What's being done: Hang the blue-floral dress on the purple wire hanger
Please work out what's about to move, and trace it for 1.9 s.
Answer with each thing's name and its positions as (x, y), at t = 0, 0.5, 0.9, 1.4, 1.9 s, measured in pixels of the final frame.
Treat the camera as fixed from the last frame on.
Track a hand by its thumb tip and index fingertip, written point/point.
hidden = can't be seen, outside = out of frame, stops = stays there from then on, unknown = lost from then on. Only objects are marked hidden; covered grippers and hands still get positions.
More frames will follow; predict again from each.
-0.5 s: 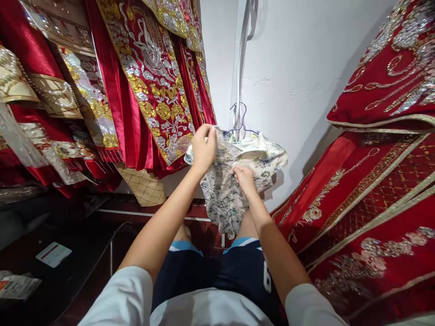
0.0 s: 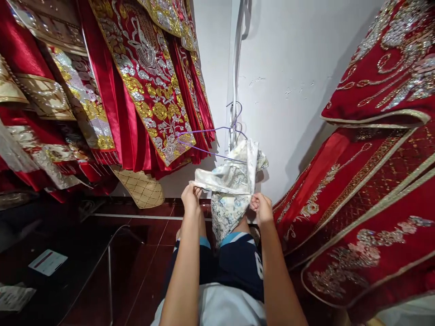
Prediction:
blue-floral dress: (232, 188) (229, 219) (225, 221) (222, 197) (225, 193)
left hand: (194, 179)/(194, 185) (235, 191)/(235, 194) (229, 208)/(231, 206) (195, 190)/(179, 195) (203, 163)/(195, 172)

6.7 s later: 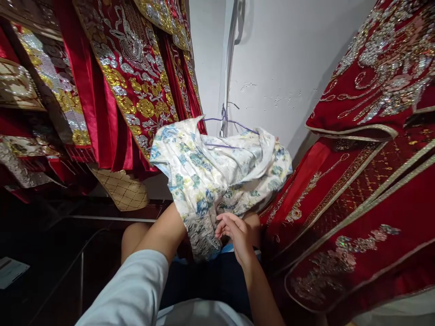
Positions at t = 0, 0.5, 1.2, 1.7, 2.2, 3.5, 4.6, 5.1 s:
blue-floral dress: hidden (205, 190) (199, 185) (214, 181) (216, 181) (227, 184) (213, 222) (199, 202)
right hand: (223, 214)/(217, 219) (220, 201)/(220, 210) (211, 197)/(213, 204) (209, 204)/(208, 210) (222, 141)/(223, 146) (225, 200)/(225, 206) (224, 201)/(223, 196) (227, 162)/(223, 163)

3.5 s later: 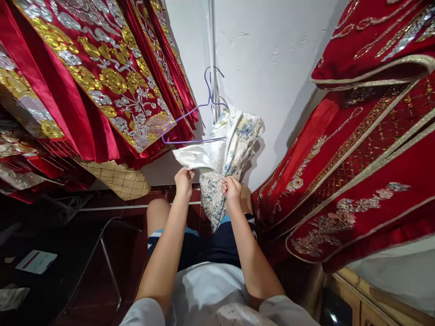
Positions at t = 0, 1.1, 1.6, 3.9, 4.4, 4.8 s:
blue-floral dress: (224, 163) (214, 201) (198, 183) (214, 148) (150, 237) (195, 187)
purple wire hanger: (204, 120) (204, 120) (204, 120) (171, 112) (176, 125) (182, 138)
left hand: (189, 164)/(189, 169) (197, 208)/(190, 208) (168, 170)/(165, 176) (171, 147)/(172, 151) unknown
right hand: (224, 179)/(225, 184) (222, 180)/(221, 175) (223, 139)/(219, 141) (248, 85)/(231, 93) (212, 165)/(209, 165) (266, 146)/(261, 151)

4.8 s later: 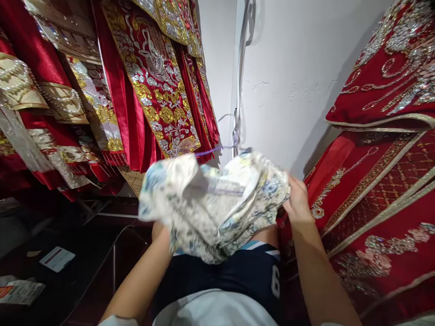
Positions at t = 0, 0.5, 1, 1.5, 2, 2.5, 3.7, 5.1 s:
blue-floral dress: (216, 204) (227, 184) (227, 180) (230, 184) (223, 188) (230, 172) (231, 184) (234, 199)
purple wire hanger: (219, 161) (237, 140) stops
left hand: (219, 179)/(223, 174) (210, 195)/(206, 189) (220, 210)/(214, 202) (230, 218)/(226, 207) (202, 213)/(188, 208) (239, 204)/(244, 203) (235, 155)/(240, 153) (200, 181)/(196, 185)
right hand: (285, 172)/(279, 176) (285, 143)/(282, 151) (273, 191)/(275, 191) (232, 204)/(236, 213) (237, 203)/(237, 213) (239, 205)/(243, 209) (243, 152)/(236, 159) (257, 203)/(259, 214)

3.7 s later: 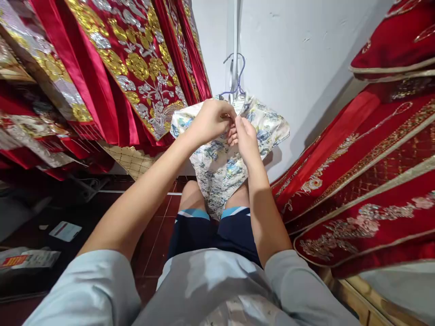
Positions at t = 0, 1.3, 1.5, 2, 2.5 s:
blue-floral dress: (224, 156) (229, 173) (221, 184) (219, 200) (219, 175)
left hand: (230, 121)/(235, 118) (191, 155)/(188, 160) (215, 152)/(212, 159) (221, 175)/(227, 180) (192, 180)/(181, 187)
right hand: (239, 116)/(231, 127) (252, 175)/(255, 186) (248, 169)/(245, 175) (223, 187)/(218, 181) (245, 126)/(246, 126)

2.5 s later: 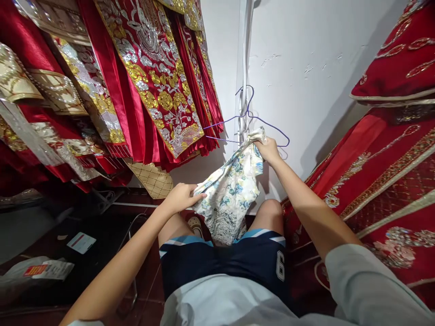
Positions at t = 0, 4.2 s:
blue-floral dress: (230, 190) (225, 174)
left hand: (204, 195)/(194, 201) (208, 189)/(218, 183)
right hand: (255, 143)/(256, 143) (233, 194)/(236, 206)

